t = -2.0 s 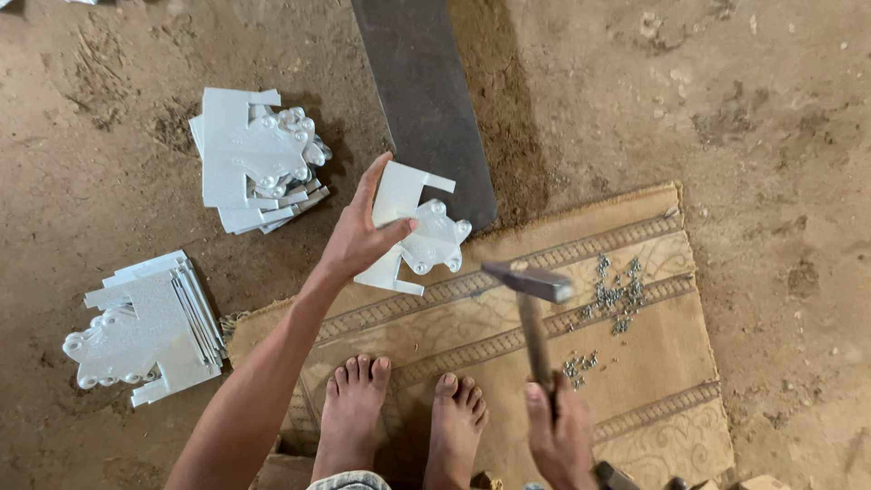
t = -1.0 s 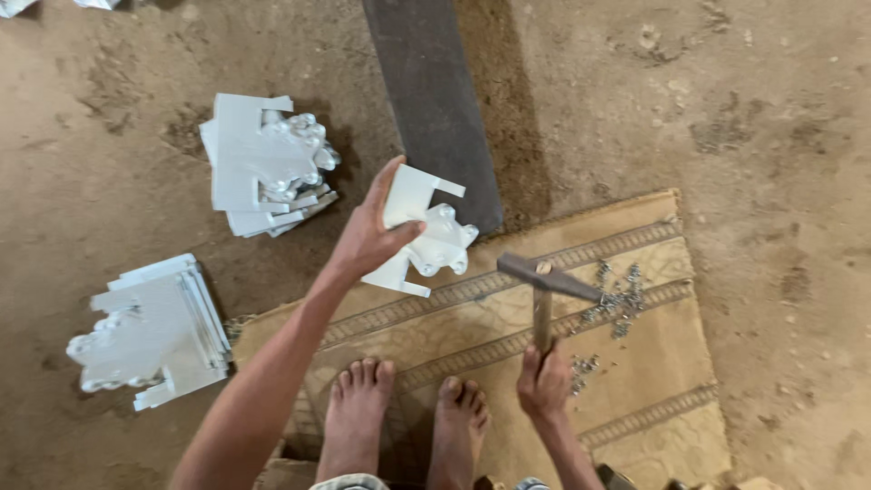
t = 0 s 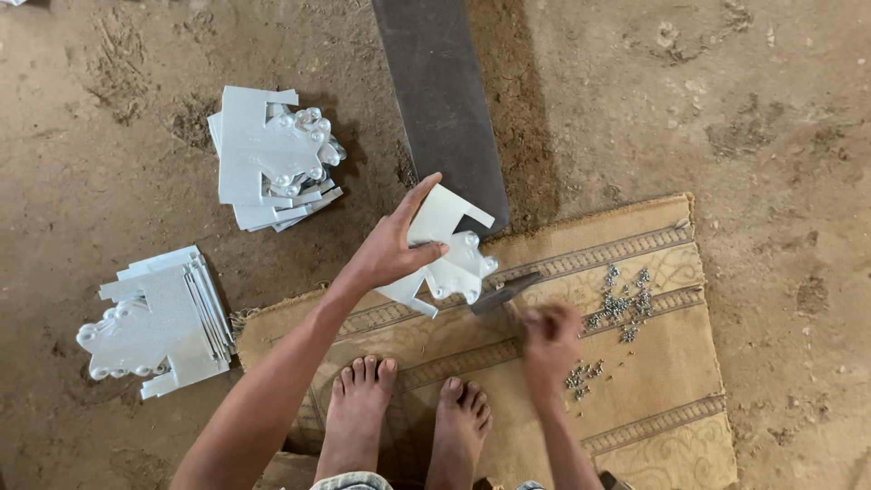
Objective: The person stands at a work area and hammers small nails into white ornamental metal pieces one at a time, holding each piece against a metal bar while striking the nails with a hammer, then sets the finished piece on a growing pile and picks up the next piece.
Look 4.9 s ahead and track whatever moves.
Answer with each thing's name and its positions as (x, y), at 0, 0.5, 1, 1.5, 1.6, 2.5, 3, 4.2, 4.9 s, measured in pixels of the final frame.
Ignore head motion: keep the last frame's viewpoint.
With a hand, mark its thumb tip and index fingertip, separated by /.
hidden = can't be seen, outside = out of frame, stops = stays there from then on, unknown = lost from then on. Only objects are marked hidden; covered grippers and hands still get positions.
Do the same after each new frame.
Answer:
hammer with wooden handle: (512, 304) (514, 312) (634, 437) (675, 404) (520, 275) (793, 435) (523, 327) (515, 307) (526, 327)
white ornamental metal plate: (438, 253) (437, 253) (440, 252) (442, 248) (441, 247) (441, 246) (143, 257) (147, 332) (147, 332)
white ornamental metal plate: (267, 147) (267, 147) (267, 147) (267, 147) (267, 147) (267, 147) (267, 147) (236, 165) (448, 199)
left hand: (445, 251)/(434, 173) (444, 250)/(433, 173) (446, 250)/(435, 171) (445, 245)/(434, 166) (446, 244)/(434, 167) (446, 244)/(435, 166) (149, 270)/(108, 215) (218, 163)/(183, 147) (440, 191)/(396, 142)
right hand: (535, 315)/(547, 308) (511, 332)/(535, 312) (580, 432)/(567, 410) (588, 402)/(588, 378) (546, 361)/(545, 350) (641, 409)/(640, 387) (551, 373)/(565, 373) (520, 317)/(522, 305) (535, 382)/(536, 380)

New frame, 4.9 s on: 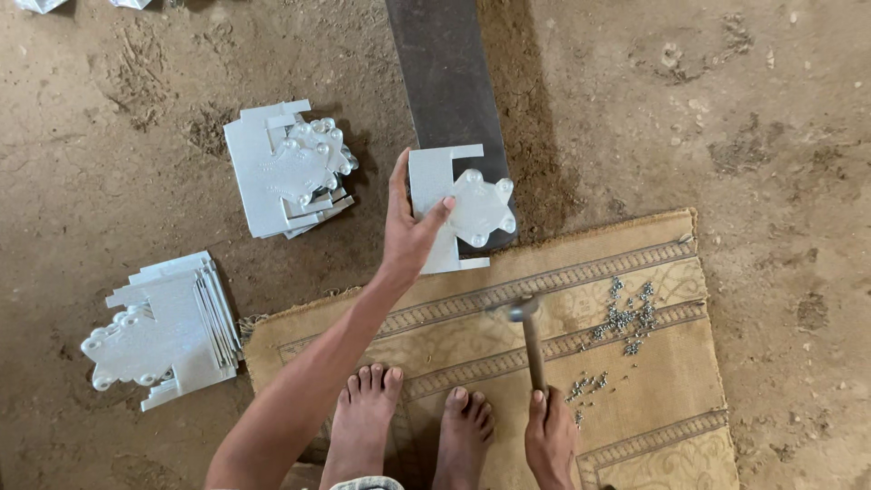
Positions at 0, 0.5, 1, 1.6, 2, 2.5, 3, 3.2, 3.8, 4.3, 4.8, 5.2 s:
hammer with wooden handle: (531, 338) (518, 280) (535, 292) (507, 339) (745, 440) (522, 324) (527, 320) (527, 320) (536, 323) (608, 314) (549, 317) (532, 333)
white ornamental metal plate: (457, 210) (459, 209) (460, 208) (454, 207) (457, 208) (441, 217) (446, 220) (446, 217) (447, 216) (448, 215) (446, 216) (436, 251)
left hand: (450, 202)/(408, 153) (454, 201)/(411, 147) (454, 200)/(413, 146) (452, 203)/(410, 152) (451, 201)/(409, 150) (440, 211)/(400, 156) (442, 215)/(402, 158) (435, 211)/(397, 160) (440, 209)/(400, 156) (441, 210)/(403, 156) (439, 208)/(402, 153) (429, 240)/(395, 185)
right hand: (539, 393)/(540, 391) (537, 361)/(538, 363) (540, 360)/(540, 362) (498, 376)/(507, 372) (584, 384)/(595, 382) (554, 368)/(559, 364) (599, 318)/(602, 316) (502, 274)/(504, 271) (546, 407)/(542, 404) (596, 383)/(602, 372) (530, 362)/(534, 360) (639, 351)/(640, 347)

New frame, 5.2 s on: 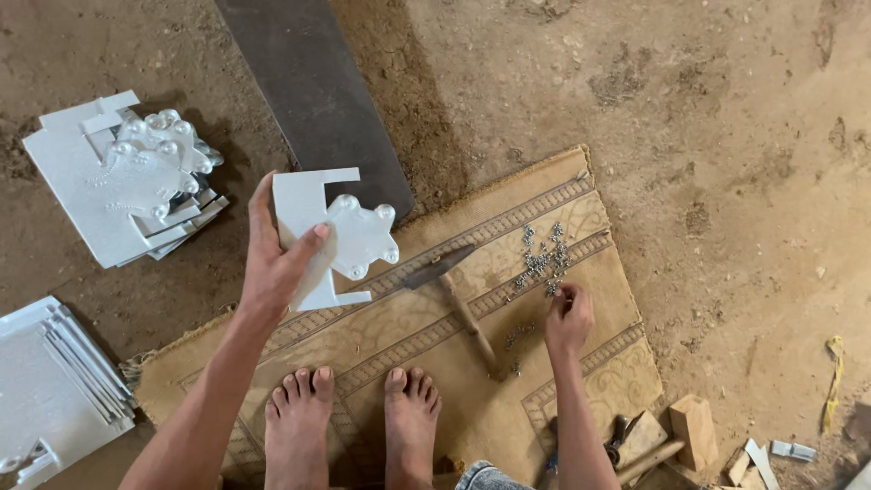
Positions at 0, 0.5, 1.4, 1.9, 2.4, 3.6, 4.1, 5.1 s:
hammer with wooden handle: (459, 299) (459, 299) (503, 289) (585, 302) (440, 306) (405, 298) (455, 307) (424, 274)
white ornamental metal plate: (333, 238) (339, 235) (333, 234) (334, 232) (331, 238) (331, 266) (352, 247) (350, 247)
left hand: (324, 228)/(272, 174) (330, 225)/(279, 166) (325, 225)/(280, 167) (326, 222)/(281, 163) (328, 228)/(284, 164) (329, 258)/(301, 179) (355, 239)/(323, 170) (351, 236)/(318, 165)
right hand: (561, 289)/(562, 286) (503, 280)/(507, 279) (502, 355)/(494, 349) (556, 341)/(576, 327) (462, 350)/(470, 339) (385, 237)/(393, 224) (488, 362)/(490, 359) (463, 317)/(473, 305)

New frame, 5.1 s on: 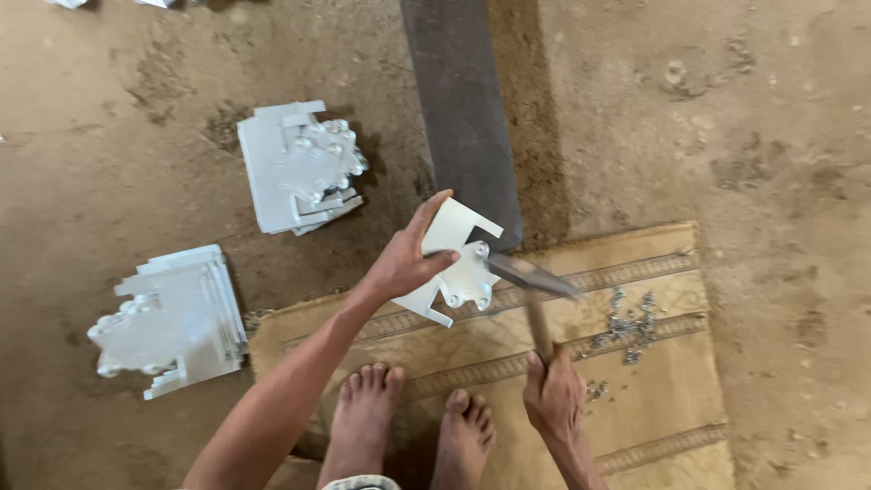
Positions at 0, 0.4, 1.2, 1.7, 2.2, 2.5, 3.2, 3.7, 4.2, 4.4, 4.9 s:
hammer with wooden handle: (533, 302) (510, 345) (510, 345) (510, 345) (592, 347) (522, 277) (501, 339) (523, 341) (523, 341) (523, 332) (545, 304)
white ornamental metal plate: (452, 264) (129, 332) (158, 327) stops
white ornamental metal plate: (291, 170) (291, 170) (265, 177) (456, 207) (462, 209) (462, 208) (452, 214) (450, 220) stops
left hand: (456, 255)/(444, 188) (158, 301)/(132, 266) (249, 172)/(224, 166) (453, 210)/(416, 152) (458, 213)/(416, 155) (459, 212)/(418, 150) (447, 221)/(404, 155) (443, 219)/(402, 155) (441, 218)/(399, 158) (443, 221)/(401, 159) (445, 221)/(408, 156)
right hand: (531, 359)/(543, 352) (584, 398)/(587, 392) (584, 393)/(595, 389) (496, 316)/(512, 300) (561, 411)/(557, 399) (540, 359)/(547, 359) (516, 385)/(527, 379) (612, 319)/(616, 310) (501, 280)/(504, 276) (528, 373)/(548, 366) (537, 361)/(542, 365)

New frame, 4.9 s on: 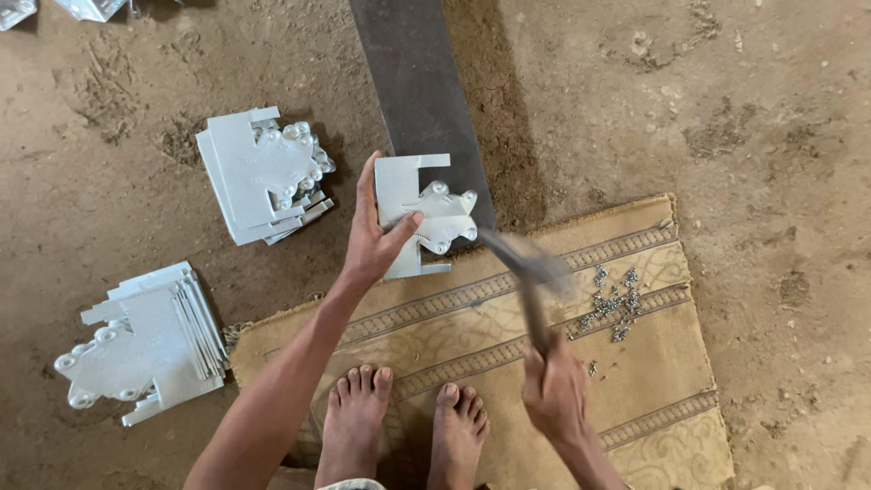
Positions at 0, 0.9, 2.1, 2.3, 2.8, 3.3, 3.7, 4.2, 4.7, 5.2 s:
hammer with wooden handle: (529, 290) (593, 329) (487, 338) (487, 338) (487, 338) (485, 335) (620, 434) (765, 436) (522, 299) (532, 332)
white ornamental metal plate: (422, 216) (421, 216) (403, 251) (412, 252) (406, 254) (417, 252) (416, 250) (417, 247) (415, 246) (433, 266)
left hand: (418, 217)/(374, 154) (415, 214)/(376, 151) (402, 239)/(363, 186) (410, 244)/(373, 182) (403, 243)/(372, 180) (417, 241)/(388, 178) (415, 239)/(385, 177) (417, 236)/(389, 175) (417, 237)/(387, 173) (437, 257)/(415, 188)
right hand: (525, 347)/(531, 351) (538, 351)/(540, 346) (605, 276)/(608, 269) (600, 265)/(606, 263) (467, 262)/(458, 255) (510, 376)/(524, 366) (569, 407)/(558, 392) (674, 421)/(675, 402) (524, 336)/(529, 335) (601, 271)/(610, 269)

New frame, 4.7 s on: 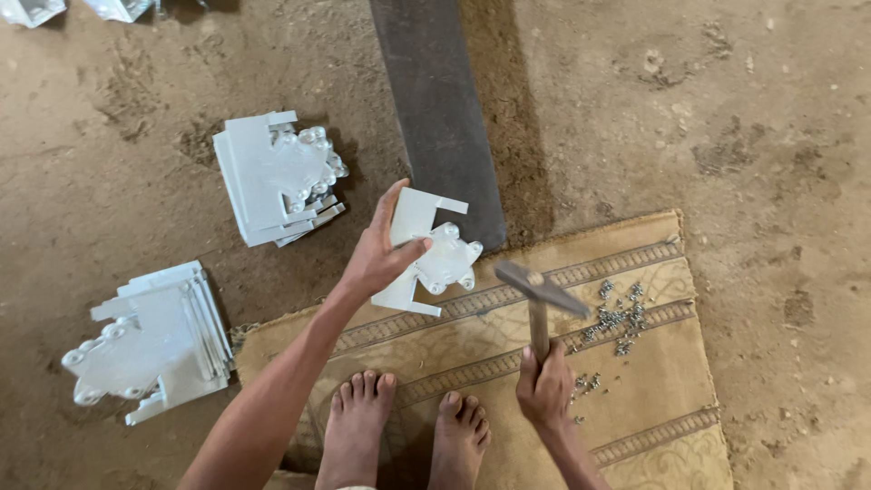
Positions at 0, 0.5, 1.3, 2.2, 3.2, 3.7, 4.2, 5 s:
hammer with wooden handle: (538, 312) (554, 347) (554, 347) (647, 442) (484, 331) (486, 339) (486, 339) (478, 333)
white ornamental metal plate: (426, 253) (444, 273) (436, 279) (444, 268) (208, 278) (136, 352) stops
white ornamental metal plate: (276, 169) (276, 169) (276, 169) (276, 169) (276, 169) (276, 169) (235, 188) (443, 217)
left hand: (427, 244)/(400, 180) (446, 265)/(427, 196) (442, 271)/(428, 198) (451, 260)/(432, 186) (225, 299)/(193, 257) (237, 216)/(191, 177) (214, 175)/(178, 179) (438, 211)/(394, 160)
right hand: (528, 345)/(533, 345) (606, 284)/(616, 281) (492, 289)/(485, 278) (589, 427)/(583, 415) (531, 379)/(532, 370) (598, 339)/(604, 342) (604, 350)/(607, 355) (487, 373)/(508, 354)

